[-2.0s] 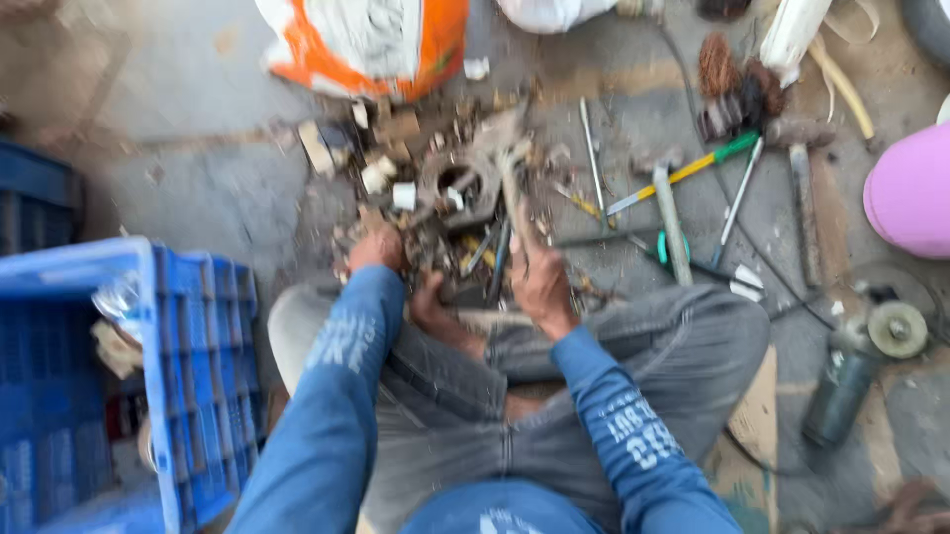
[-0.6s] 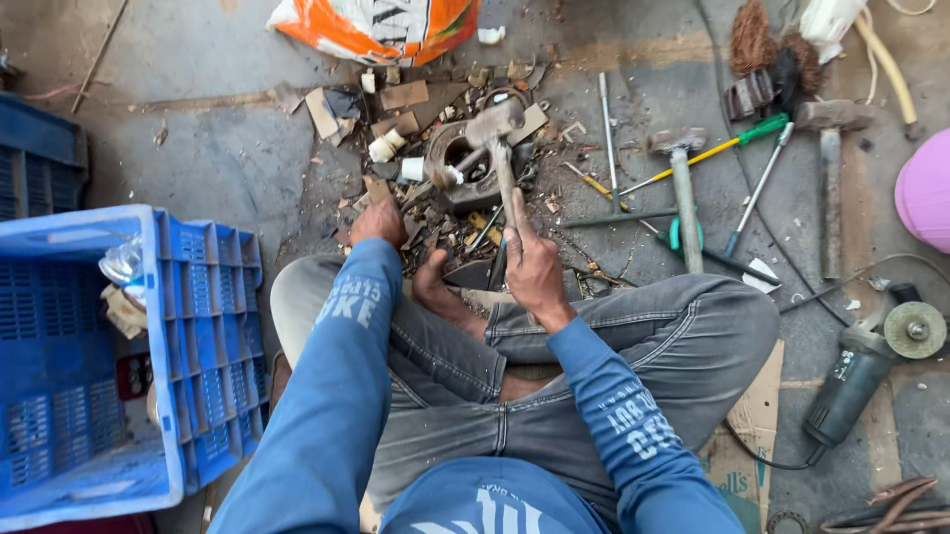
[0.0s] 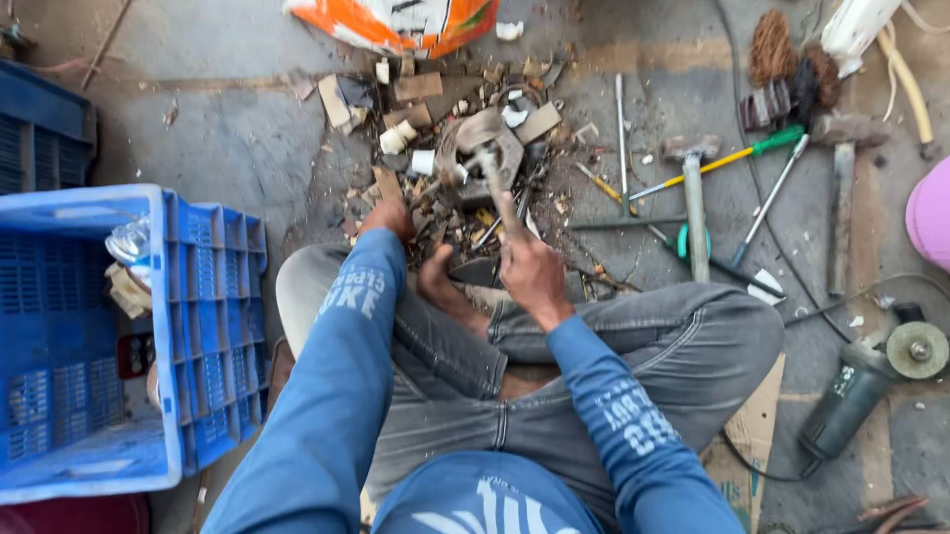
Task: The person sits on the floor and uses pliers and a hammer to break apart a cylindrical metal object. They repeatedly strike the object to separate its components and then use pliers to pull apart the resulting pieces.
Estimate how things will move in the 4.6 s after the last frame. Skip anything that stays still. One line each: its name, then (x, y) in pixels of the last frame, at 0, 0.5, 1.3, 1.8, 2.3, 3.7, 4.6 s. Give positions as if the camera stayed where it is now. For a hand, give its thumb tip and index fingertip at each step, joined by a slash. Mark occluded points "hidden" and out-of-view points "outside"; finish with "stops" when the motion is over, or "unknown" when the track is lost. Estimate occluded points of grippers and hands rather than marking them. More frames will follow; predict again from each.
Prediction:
left hand: (415, 233)/(403, 223) (417, 230)/(409, 220) (411, 217)/(404, 212) (411, 220)/(405, 213) (406, 217)/(401, 206) (405, 205)/(402, 207) (435, 217)/(428, 193)
right hand: (505, 238)/(510, 189) (499, 244)/(495, 195) (505, 234)/(511, 198) (504, 245)/(501, 196) (510, 233)/(515, 188) (499, 205)/(505, 211) (504, 216)/(499, 229)

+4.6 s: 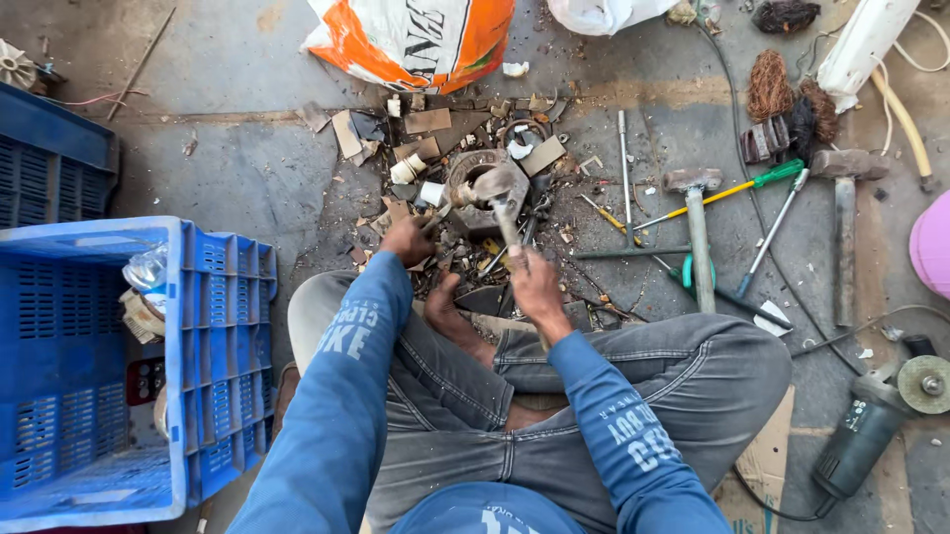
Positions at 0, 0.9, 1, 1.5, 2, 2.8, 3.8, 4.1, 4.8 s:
small wooden-handled hammer: (508, 227) (523, 226) (520, 220) (486, 220) (489, 202) (503, 210) (567, 214) (580, 216) (462, 215)
cylindrical brass pipe fitting: (447, 208) (455, 211) (456, 217) (446, 226) (449, 233) (453, 220) (451, 188) (455, 203) (523, 224)
left hand: (443, 248)/(436, 225) (462, 257)/(438, 254) (453, 264)/(429, 251) (428, 263)/(393, 217) (426, 265)/(411, 245) (426, 249)/(419, 235) (463, 216)/(447, 194) (488, 218)/(472, 204) (476, 248)/(492, 213)
right hand: (511, 249)/(506, 262) (532, 241)/(533, 263) (533, 240)/(531, 263) (505, 239)/(516, 263) (525, 229)/(530, 234) (529, 232)/(544, 240) (581, 236)/(601, 243) (596, 236)/(617, 245) (504, 232)/(517, 196)

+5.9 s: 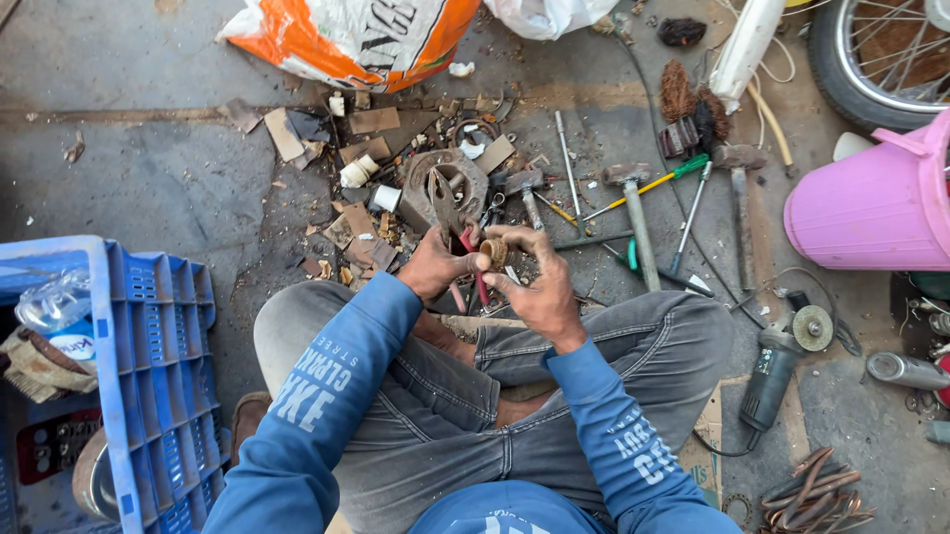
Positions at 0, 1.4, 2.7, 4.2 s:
cylindrical brass pipe fitting: (491, 252) (474, 222) (477, 223) (493, 246)
red-handled pliers: (453, 230) (436, 215) (443, 221) (459, 229)
left hand: (494, 261)/(478, 241) (482, 241)/(458, 226) (476, 245)/(465, 216) (494, 268)/(486, 234)
right hand: (483, 275)/(504, 240) (489, 269)/(497, 266) (519, 243)/(532, 209) (534, 226)/(532, 208)

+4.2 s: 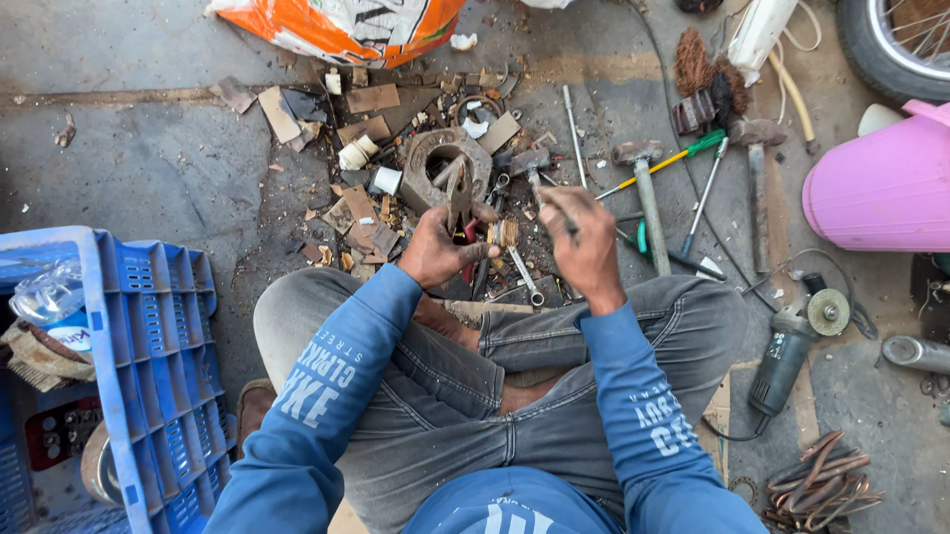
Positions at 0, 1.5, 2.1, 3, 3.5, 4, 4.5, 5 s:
cylindrical brass pipe fitting: (497, 230) (481, 218) (491, 228) (475, 224) (486, 229) stops
red-handled pliers: (462, 212) (444, 209) stops
left hand: (499, 253)/(490, 217) (477, 225)/(479, 206) (489, 233)/(481, 217) (474, 223)/(470, 209) (473, 224)/(470, 221) (479, 225)/(476, 221) (484, 240)/(478, 221) (474, 222)/(472, 216)
right hand: (540, 209)/(538, 191) (602, 200)/(617, 199) (513, 235)/(517, 233) (692, 177)/(688, 185) (485, 247)/(493, 215) (491, 229)/(493, 222) (554, 186)/(552, 193) (494, 243)/(498, 220)

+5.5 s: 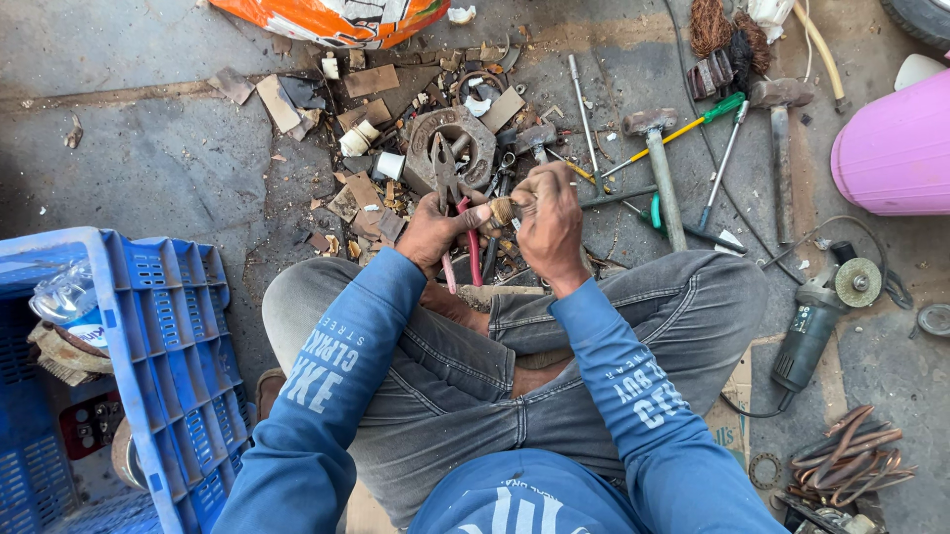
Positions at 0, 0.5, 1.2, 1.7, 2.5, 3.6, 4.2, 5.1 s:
cylindrical brass pipe fitting: (497, 211) (490, 202) (449, 209) (469, 216) (471, 219) (464, 215) (452, 212) (462, 215)
red-handled pliers: (451, 196) (445, 193) (408, 208) (422, 211) (430, 208) (420, 207) (411, 204) (426, 206)
left hand: (486, 210)/(480, 201) (486, 213)/(476, 194) (440, 210)/(430, 197) (454, 216)/(450, 201) (472, 228)/(462, 209) (458, 226)/(446, 210) (453, 220)/(441, 202) (455, 215)/(453, 208)
right hand: (521, 187)/(527, 193) (585, 186)/(588, 192) (702, 174)/(711, 170) (453, 249)/(472, 184) (500, 200)/(509, 219) (474, 215)/(478, 203) (640, 166)/(641, 167) (465, 214)/(467, 202)

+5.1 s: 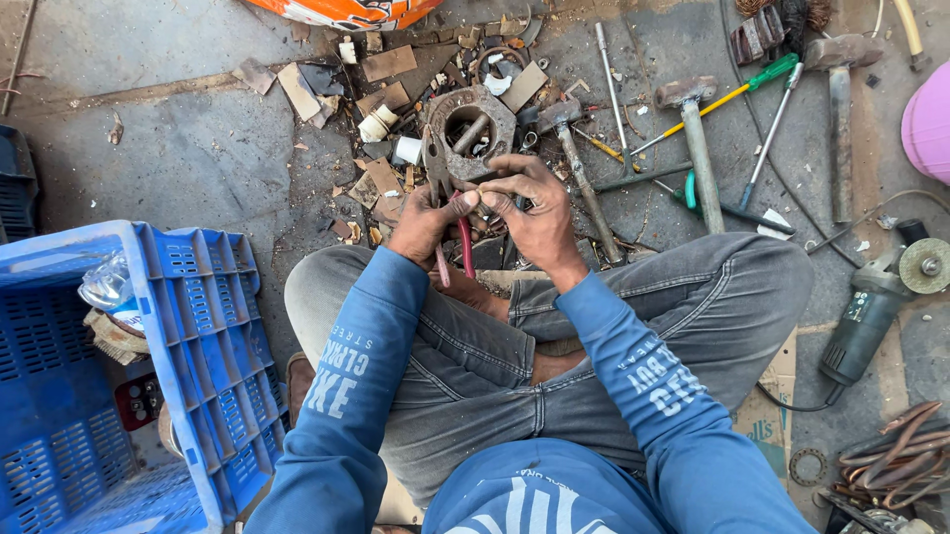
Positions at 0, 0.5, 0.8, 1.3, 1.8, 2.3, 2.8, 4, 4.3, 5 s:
left hand: (474, 199)/(473, 192) (484, 211)/(481, 192) (476, 201)/(469, 186) (456, 183)/(468, 192) (468, 190)/(481, 193) (480, 204)/(478, 196) (473, 194)/(482, 202) (488, 217)/(486, 193) (494, 228)/(485, 193) (495, 221)/(479, 192)
right hand: (481, 198)/(484, 186) (565, 148)/(560, 148) (712, 115)/(714, 130) (503, 209)/(509, 179) (482, 196)/(488, 191) (530, 135)/(540, 147) (495, 208)/(496, 196) (514, 213)/(517, 183) (501, 204)/(500, 194) (600, 161)/(597, 164)

